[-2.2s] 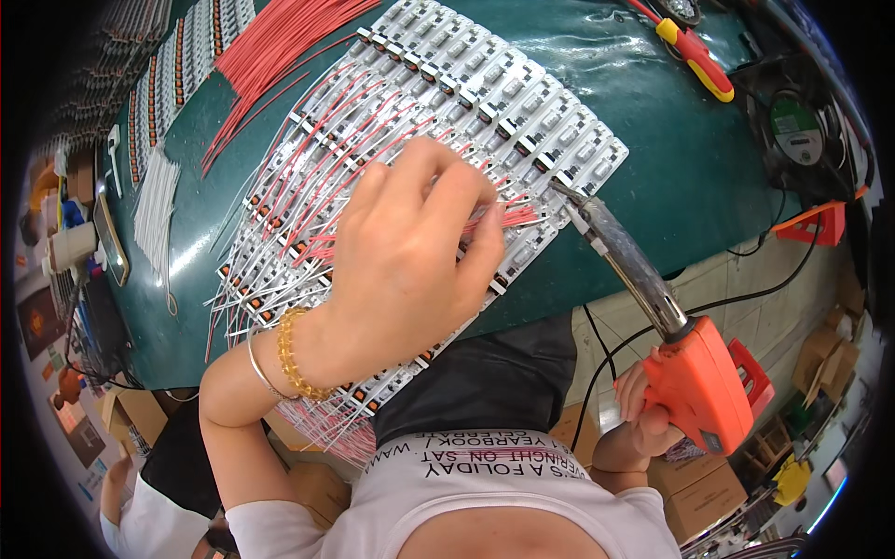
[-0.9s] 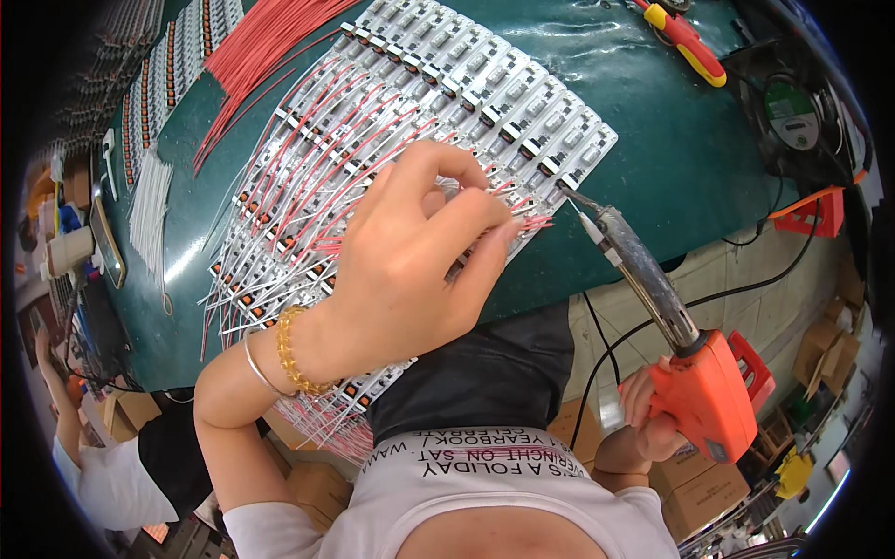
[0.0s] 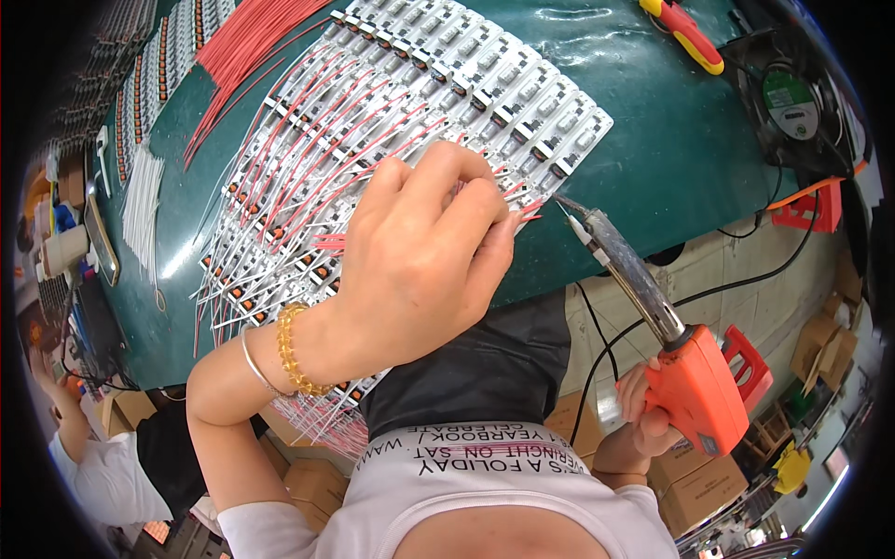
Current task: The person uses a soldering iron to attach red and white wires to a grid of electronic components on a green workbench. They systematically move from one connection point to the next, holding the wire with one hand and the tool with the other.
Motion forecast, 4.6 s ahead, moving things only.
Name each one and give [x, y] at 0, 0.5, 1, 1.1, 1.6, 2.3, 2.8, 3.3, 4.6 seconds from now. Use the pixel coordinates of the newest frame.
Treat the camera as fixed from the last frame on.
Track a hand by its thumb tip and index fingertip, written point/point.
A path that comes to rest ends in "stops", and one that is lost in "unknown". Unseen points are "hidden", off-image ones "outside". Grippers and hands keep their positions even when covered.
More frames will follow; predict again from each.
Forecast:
orange soldering gun: [689, 370] [686, 368] [691, 368] [691, 367] [722, 349] outside [856, 168] [827, 137] [787, 110]
wired circuit board panel: [408, 182] [408, 182] [408, 182] [408, 182] [408, 182] [419, 172] [360, 172] [304, 403] [314, 360]
small bunch of red wires: [517, 214] [515, 213] [517, 213] [518, 212] [453, 184] [453, 184] [436, 229] [313, 403] [318, 357]
left hand: [492, 220]/[488, 218] [494, 220]/[490, 217] [493, 219]/[489, 217] [492, 219]/[490, 216] [398, 163]/[377, 170] [312, 146]/[270, 116] [205, 182]/[200, 168] [268, 447]/[266, 442] [285, 405]/[288, 401]
right hand: [653, 430]/[639, 394] [652, 426]/[634, 392] [651, 431]/[652, 347] [651, 431]/[654, 340] [678, 414]/[683, 308] outside/[716, 41] [815, 146]/[775, 180] [831, 166]/[783, 182] [787, 122]/[742, 78]

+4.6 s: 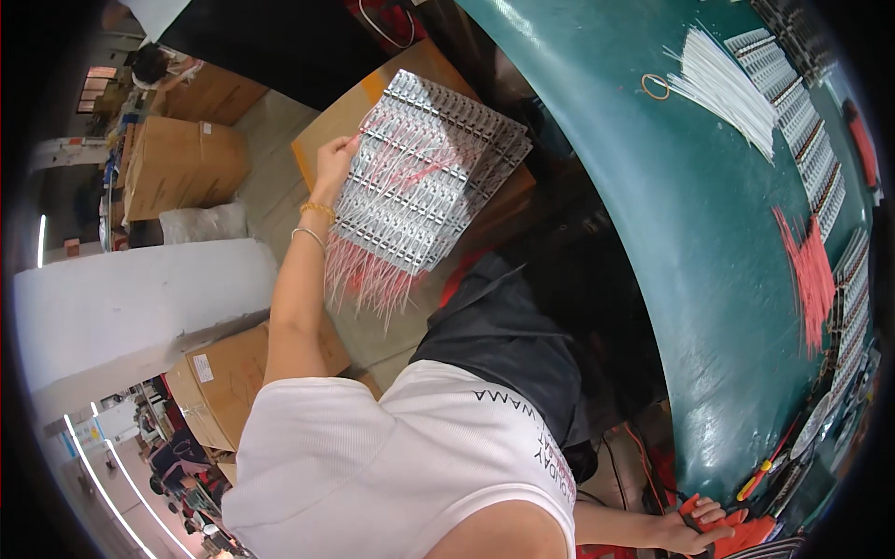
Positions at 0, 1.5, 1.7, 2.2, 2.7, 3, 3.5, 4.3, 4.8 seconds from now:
orange soldering gun: [738, 532] outside [694, 548] [724, 517] [724, 503] [710, 523] [723, 516] [729, 510] [725, 505]
wired circuit board panel: [413, 168] [701, 368] [703, 366] [718, 375] stops
small bunch of red wires: [420, 173] [711, 409] [717, 417] [725, 422] [730, 415] stops
left hand: [356, 141]/[360, 143] [782, 321]/[778, 306] [787, 310]/[786, 295] [778, 285]/[768, 294] [723, 214]/[705, 206] [715, 212]/[697, 201] [733, 230]/[709, 218] [744, 191]/[715, 195] [738, 165]/[714, 181]
right hand: [736, 534]/[745, 510] [663, 557]/[689, 528] [670, 554]/[701, 515] [703, 527]/[725, 489] [714, 507]/[733, 473] [704, 524]/[723, 490] [712, 519]/[731, 487] [716, 516]/[731, 482] [712, 512]/[727, 476]

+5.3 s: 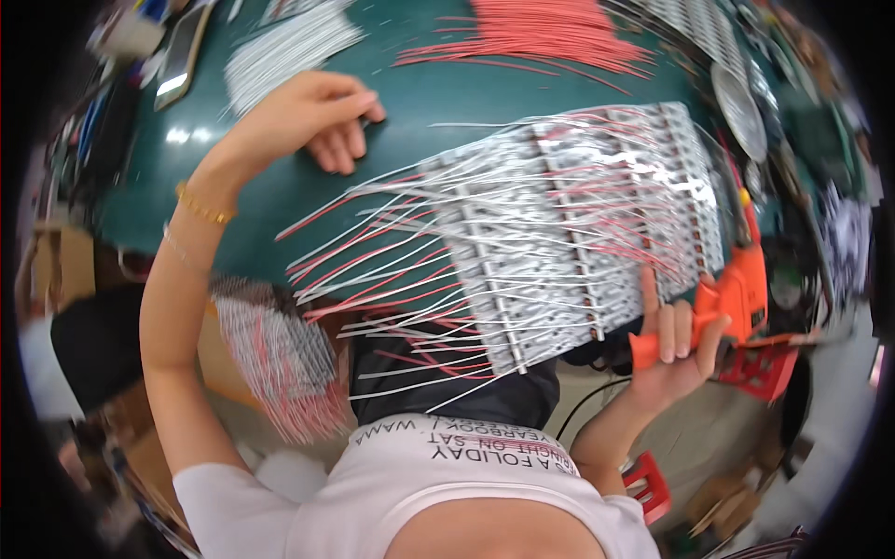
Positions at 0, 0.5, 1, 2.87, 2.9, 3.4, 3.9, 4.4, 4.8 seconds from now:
orange soldering gun: [736, 291] [730, 351] [722, 317] [738, 327] [729, 331] [676, 334] [673, 341] [669, 335] [684, 350]
small bunch of red wires: [625, 245] [625, 245] [625, 245] [470, 116] [459, 127] [465, 162] [468, 169] [476, 172] [482, 172]
left hand: [381, 93]/[383, 117] [563, 104]/[559, 109] [553, 94]/[555, 102] [507, 111]/[484, 112] [497, 126]/[475, 127] [492, 166]/[476, 161] [497, 167]/[478, 162] [502, 167]/[470, 165] [507, 166]/[471, 162]
right hand: [725, 316]/[707, 273] [714, 379]/[698, 334] [703, 346]/[683, 304] [712, 368]/[693, 292] [694, 377]/[682, 301] [632, 383]/[629, 316] [632, 392]/[627, 339] [633, 387]/[627, 340] [623, 395]/[640, 347]

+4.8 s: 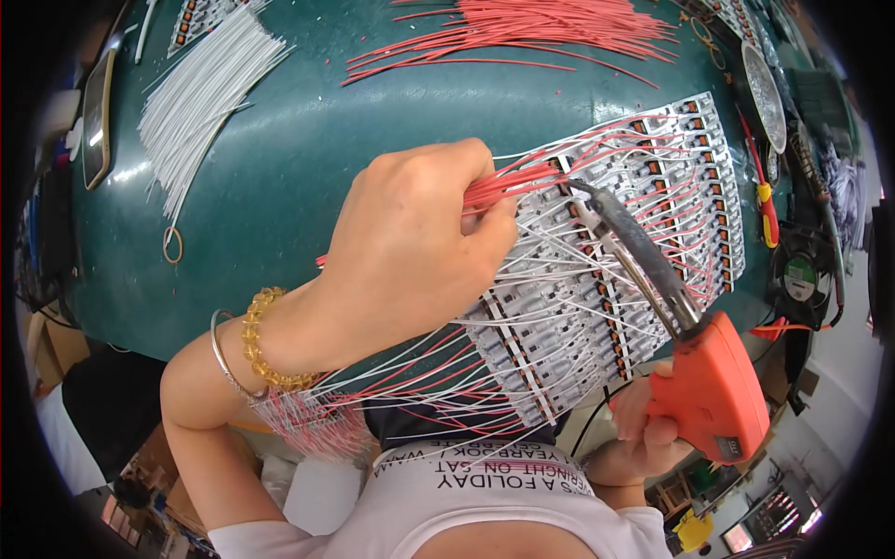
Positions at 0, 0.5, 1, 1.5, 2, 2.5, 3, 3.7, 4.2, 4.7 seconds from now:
orange soldering gun: [709, 375] [716, 380] [726, 381] [702, 385] [725, 386] [736, 384] [746, 394] [715, 394] [727, 387] [720, 386]
small bunch of red wires: [471, 200] [446, 187] [502, 217] [467, 208] [511, 207] [553, 148] [597, 69] [492, 222] [552, 187] [479, 147]
left hand: [506, 203]/[458, 209] [499, 188]/[468, 198] [522, 230]/[515, 222] [485, 212]/[476, 215] [504, 216]/[498, 211] [580, 175]/[561, 154] [598, 96]/[573, 63] [516, 227]/[508, 217] [520, 207]/[510, 198] [508, 173]/[503, 154]
right hand: [648, 431]/[663, 364] [668, 437]/[666, 350] [680, 438]/[674, 351] [661, 441]/[663, 363] [682, 441]/[675, 352] [697, 436]/[689, 352] [708, 436]/[705, 359] [663, 449]/[668, 358] [681, 436]/[682, 350] [678, 438]/[675, 352]

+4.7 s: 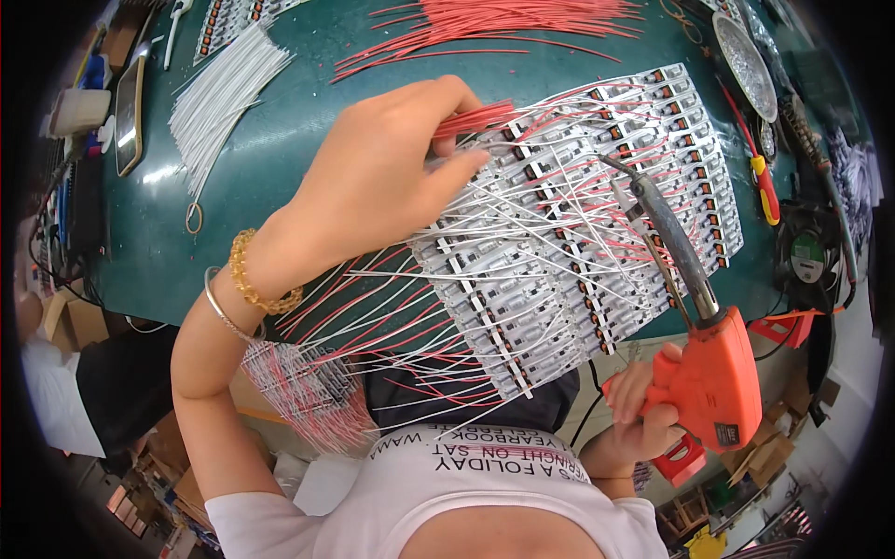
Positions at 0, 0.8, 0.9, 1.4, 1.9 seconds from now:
orange soldering gun: [715, 365] [681, 354] [687, 355] [696, 370] [711, 379]
small bunch of red wires: [447, 127] [458, 185] [453, 183] [454, 184] [446, 186]
left hand: [471, 146]/[465, 129] [458, 188]/[441, 188] [456, 188]/[439, 188] [456, 188]/[439, 188] [460, 197]/[463, 183]
right hand: [666, 419]/[666, 331] [633, 407]/[637, 345] [622, 403]/[642, 359] [638, 419]/[661, 349] [653, 432]/[660, 344]

